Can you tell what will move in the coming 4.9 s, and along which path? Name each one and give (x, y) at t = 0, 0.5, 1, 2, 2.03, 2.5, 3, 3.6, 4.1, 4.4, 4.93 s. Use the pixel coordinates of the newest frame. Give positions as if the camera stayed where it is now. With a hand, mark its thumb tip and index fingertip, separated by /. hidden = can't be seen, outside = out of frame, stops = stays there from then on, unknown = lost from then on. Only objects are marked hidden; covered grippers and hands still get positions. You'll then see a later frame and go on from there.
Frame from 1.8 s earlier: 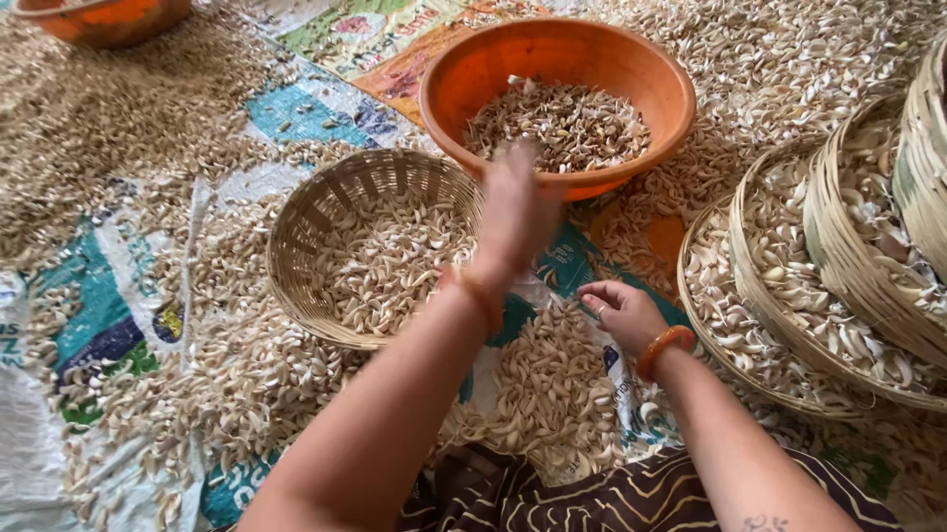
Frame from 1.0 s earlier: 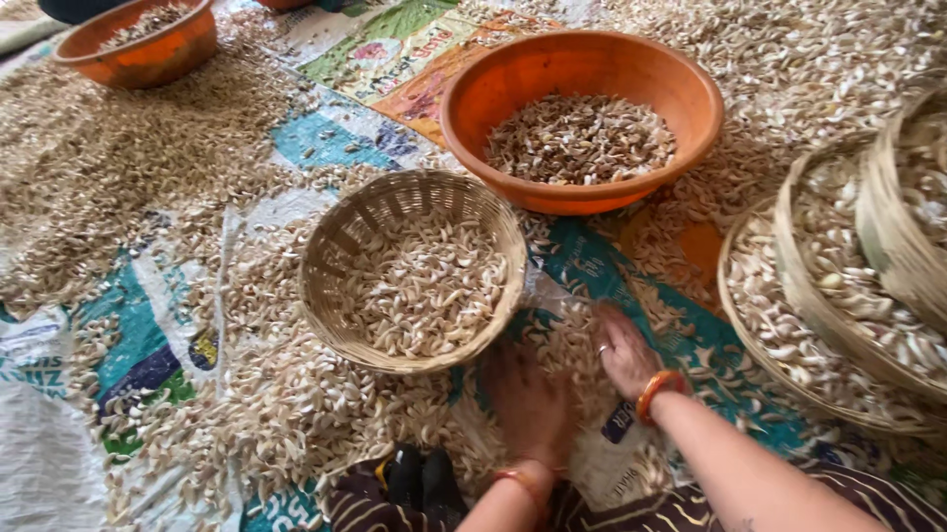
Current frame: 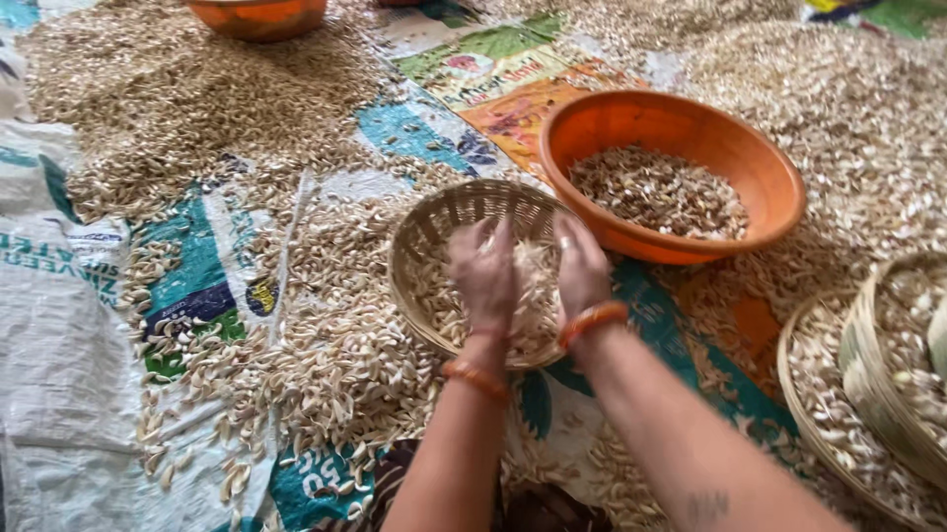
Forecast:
small woven bamboo basket: (488, 273) (484, 252) (272, 236) (261, 221) stops
left hand: (500, 224)/(485, 220) (382, 286)/(373, 276) (267, 292)/(258, 316) (489, 277)/(464, 255) (499, 280)/(472, 254) (559, 354)/(555, 335) (568, 345)/(567, 344) (571, 349)/(581, 346) (604, 379)/(605, 381) (573, 350)/(580, 351) (574, 395)/(567, 390)
right hand: (564, 228)/(558, 215) (535, 309)/(547, 297) (382, 320)/(377, 301) (512, 347)/(500, 318) (522, 348)/(508, 320) (681, 404)/(674, 393) (666, 374)/(672, 363) (639, 407)/(642, 402) (646, 384)/(648, 390) (642, 384)/(638, 388) (624, 425)/(621, 404)

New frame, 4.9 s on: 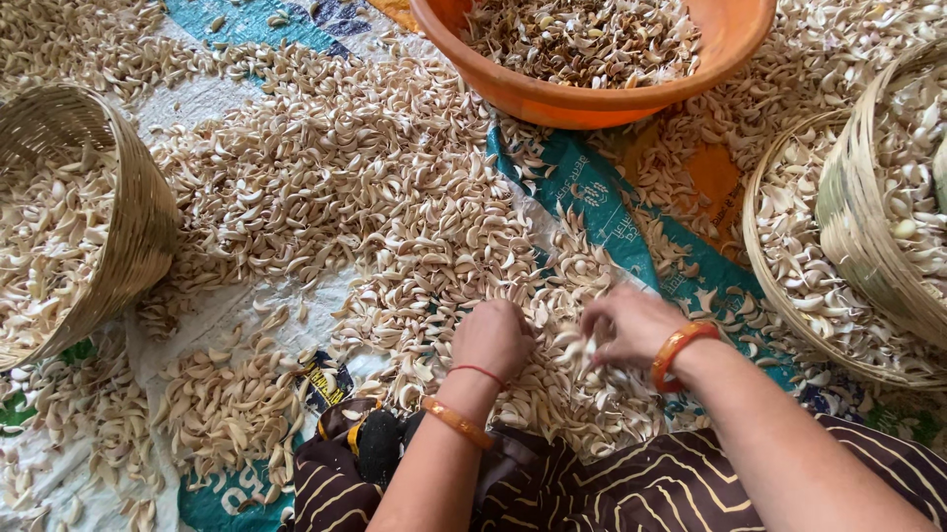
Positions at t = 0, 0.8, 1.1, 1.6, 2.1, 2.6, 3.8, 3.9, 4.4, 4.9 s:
left hand: (528, 339)/(519, 334) (511, 296)/(519, 293) (543, 282)/(549, 267) (640, 404)/(619, 345) (627, 373)/(626, 363) (568, 337)/(567, 331) (418, 318)/(415, 285) (459, 320)/(458, 302) (446, 312)/(451, 309) (433, 296)/(433, 289)
right hand: (590, 360)/(583, 334) (572, 342)/(568, 346) (576, 275)/(563, 286) (629, 245)/(620, 262) (605, 267)/(606, 268) (585, 301)/(594, 279) (531, 384)/(532, 363) (551, 360)/(554, 348) (573, 303)/(571, 296) (566, 315)/(582, 313)

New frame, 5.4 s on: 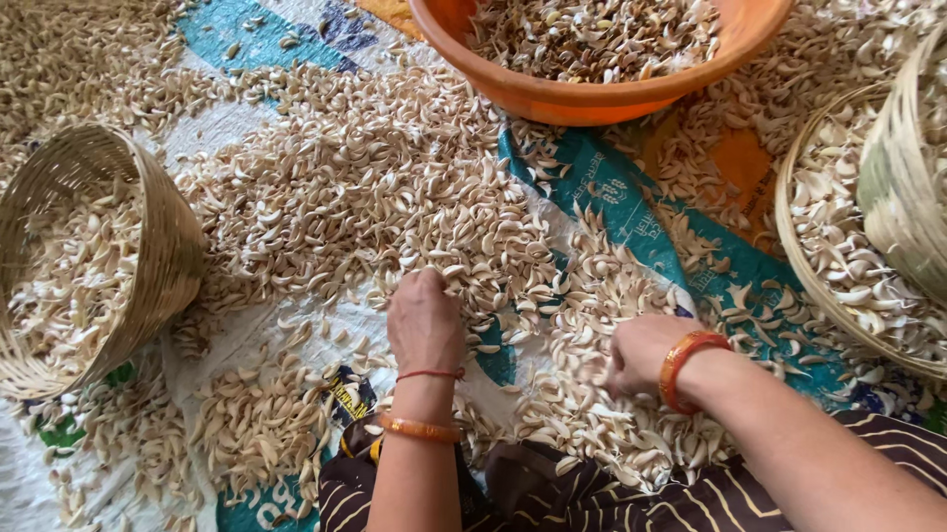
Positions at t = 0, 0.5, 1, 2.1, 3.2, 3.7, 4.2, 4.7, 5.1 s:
left hand: (444, 293)/(443, 292) (587, 322)/(582, 310) (591, 396)/(577, 393) (654, 424)/(647, 377) (633, 353)/(626, 332) (532, 285)/(535, 285) (567, 256)/(568, 253) (607, 267)/(608, 265) (607, 349)/(574, 316)
right hand: (612, 389)/(628, 380) (582, 292)/(579, 318) (607, 281)/(602, 300) (643, 301)/(627, 293) (638, 277)/(626, 283) (636, 277)/(625, 284) (628, 281)/(621, 283) (619, 263)/(606, 281) (620, 256)/(624, 286)

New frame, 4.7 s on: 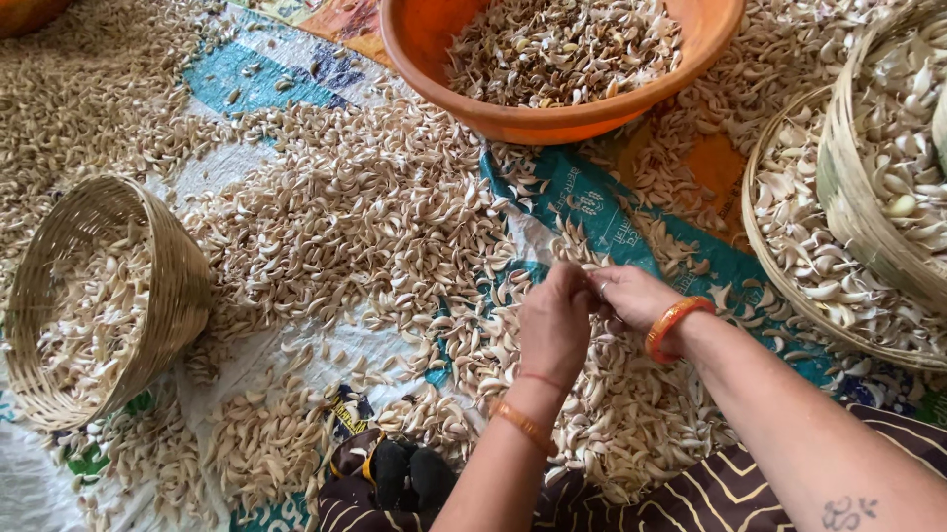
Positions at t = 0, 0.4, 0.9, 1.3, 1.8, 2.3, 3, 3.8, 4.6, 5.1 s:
left hand: (572, 286)/(573, 283) (577, 364)/(548, 334) (514, 216)/(500, 189) (539, 290)/(542, 281) (488, 293)/(495, 285) (511, 313)/(507, 314) (493, 301)/(499, 296) (564, 308)/(565, 302) (548, 289)/(552, 290) (569, 291)/(566, 288)
right hand: (589, 280)/(580, 298) (590, 274)/(595, 302) (590, 274)/(594, 302) (592, 279)/(585, 298) (568, 308)/(572, 310) (560, 337)/(574, 327) (581, 324)/(581, 317) (576, 303)/(570, 296) (589, 292)/(590, 283) (582, 291)/(590, 283)

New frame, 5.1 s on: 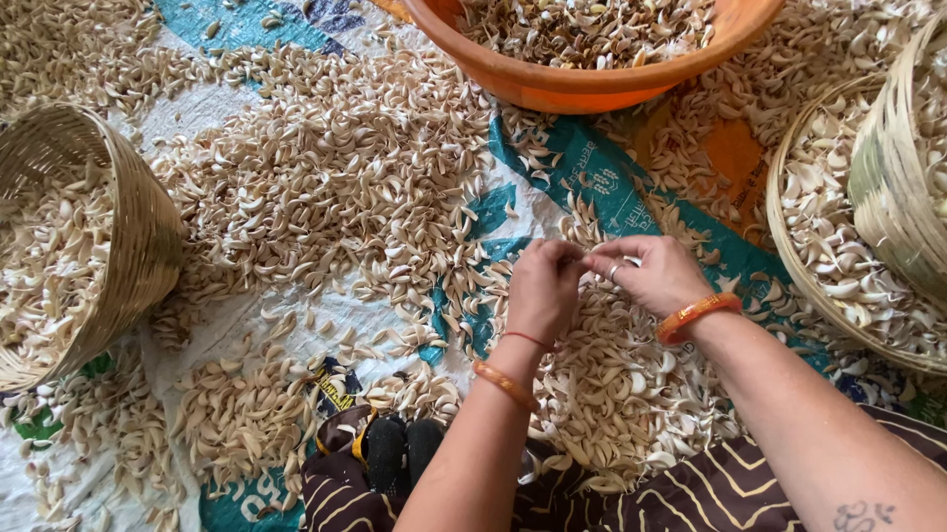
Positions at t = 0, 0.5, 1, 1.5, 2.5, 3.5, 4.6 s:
left hand: (580, 264)/(576, 261) (585, 268)/(589, 263) (571, 259)/(577, 252) (563, 260)/(572, 254) (594, 277)/(580, 271) (569, 271)/(566, 266) (599, 285)/(581, 261)
right hand: (594, 264)/(600, 258) (592, 256)/(595, 258) (592, 254)/(590, 256) (597, 261)/(588, 252) (598, 268)/(596, 261) (607, 284)/(609, 279) (612, 227)/(573, 251)

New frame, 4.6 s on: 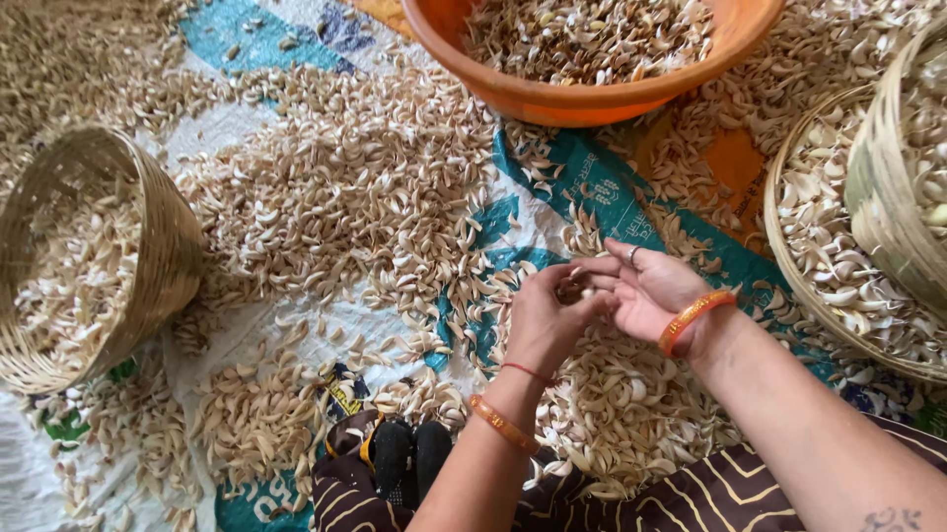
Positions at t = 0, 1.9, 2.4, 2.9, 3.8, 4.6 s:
small woven bamboo basket: (89, 259) (89, 259) (87, 276) (285, 304) (313, 277) (313, 277)
handful of garlic cloves: hidden (588, 368) (588, 368) (588, 368) (612, 355) (338, 265)
left hand: (599, 293)/(582, 270) outside (177, 268)/(168, 253) (452, 271)/(437, 244) (601, 455)/(589, 350) (272, 282)/(280, 283)
right hand: (612, 237)/(575, 260) (633, 223)/(608, 227) (619, 237)/(600, 234) (605, 335)/(608, 280) (613, 435)/(600, 369) (346, 307)/(322, 203)

